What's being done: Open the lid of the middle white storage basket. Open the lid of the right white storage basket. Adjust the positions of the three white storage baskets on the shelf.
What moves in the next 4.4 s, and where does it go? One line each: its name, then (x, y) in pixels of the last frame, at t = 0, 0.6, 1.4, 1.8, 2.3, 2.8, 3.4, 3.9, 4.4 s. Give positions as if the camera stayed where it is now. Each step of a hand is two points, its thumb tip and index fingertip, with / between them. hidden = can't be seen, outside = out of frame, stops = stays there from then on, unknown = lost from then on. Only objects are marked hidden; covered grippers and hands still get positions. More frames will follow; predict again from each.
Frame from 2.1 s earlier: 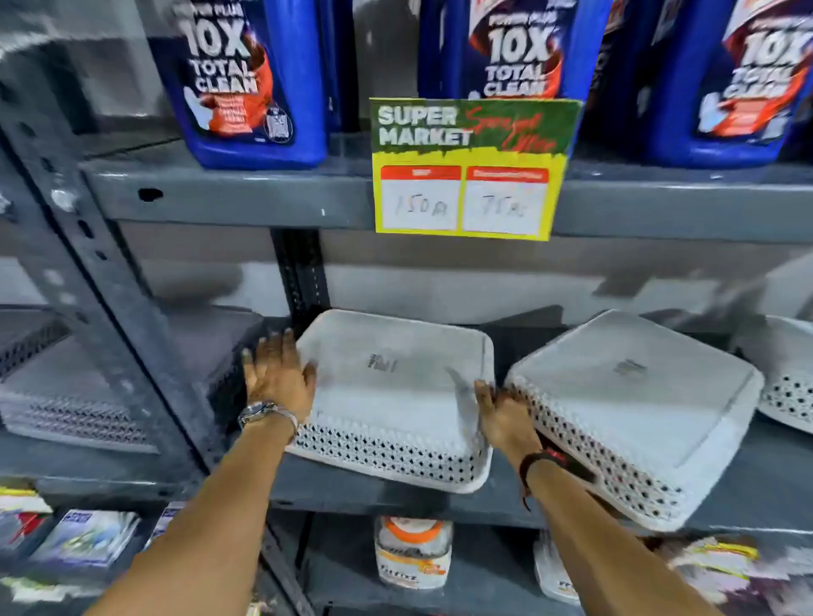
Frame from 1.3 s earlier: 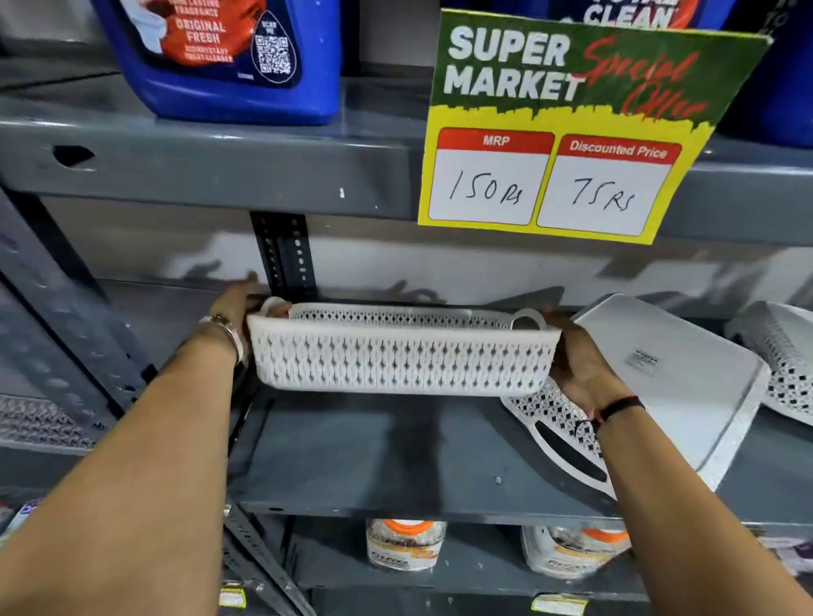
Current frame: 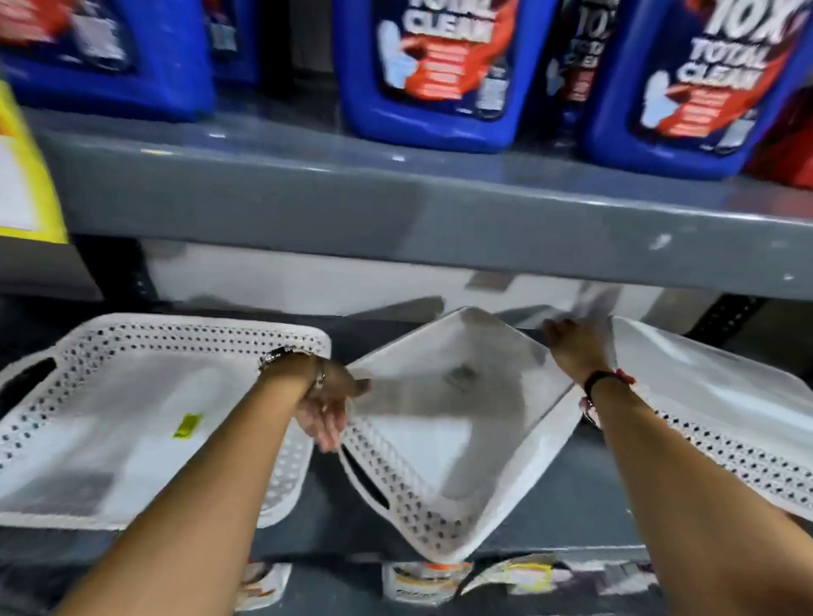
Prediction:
white perforated plastic basket: (460, 425) (491, 333) (470, 431) (472, 423) (472, 423) (472, 423) (472, 423) (456, 427) (454, 427)
white perforated plastic basket: (724, 406) (724, 406) (724, 406) (724, 406) (702, 418) (719, 355) (700, 431) stops
left hand: (367, 377)/(334, 435) (320, 290)/(376, 302) (346, 381)/(337, 381) (468, 323)/(445, 325) (625, 335)/(597, 342) (613, 315)/(628, 330) (624, 398)/(608, 406) (599, 333)/(569, 334) (350, 394)/(304, 371)
right hand: (549, 331)/(553, 328) (630, 292)/(616, 298) (581, 398)/(581, 412) (686, 358)/(677, 367) outside/(784, 406) outside outside (776, 379)/(775, 377) (584, 395)/(596, 374)

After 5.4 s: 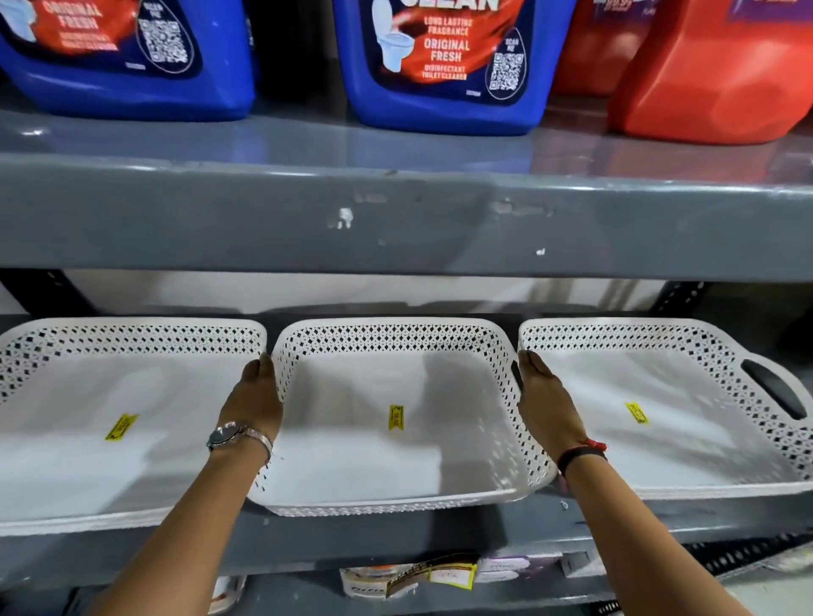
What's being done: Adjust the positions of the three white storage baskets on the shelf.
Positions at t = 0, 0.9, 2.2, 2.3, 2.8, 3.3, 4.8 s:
white perforated plastic basket: (398, 414) (397, 411) (399, 431) stops
left hand: (258, 388)/(260, 346) (259, 391)/(261, 346) (253, 408)/(251, 363) (253, 409)/(251, 363) (254, 401)/(256, 361) (250, 407)/(255, 359) (252, 410)/(252, 365)
right hand: (528, 386)/(521, 349) (534, 386)/(518, 343) (533, 402)/(525, 362) (536, 402)/(526, 363) (538, 402)/(525, 361) (542, 406)/(530, 363) (534, 398)/(525, 364)

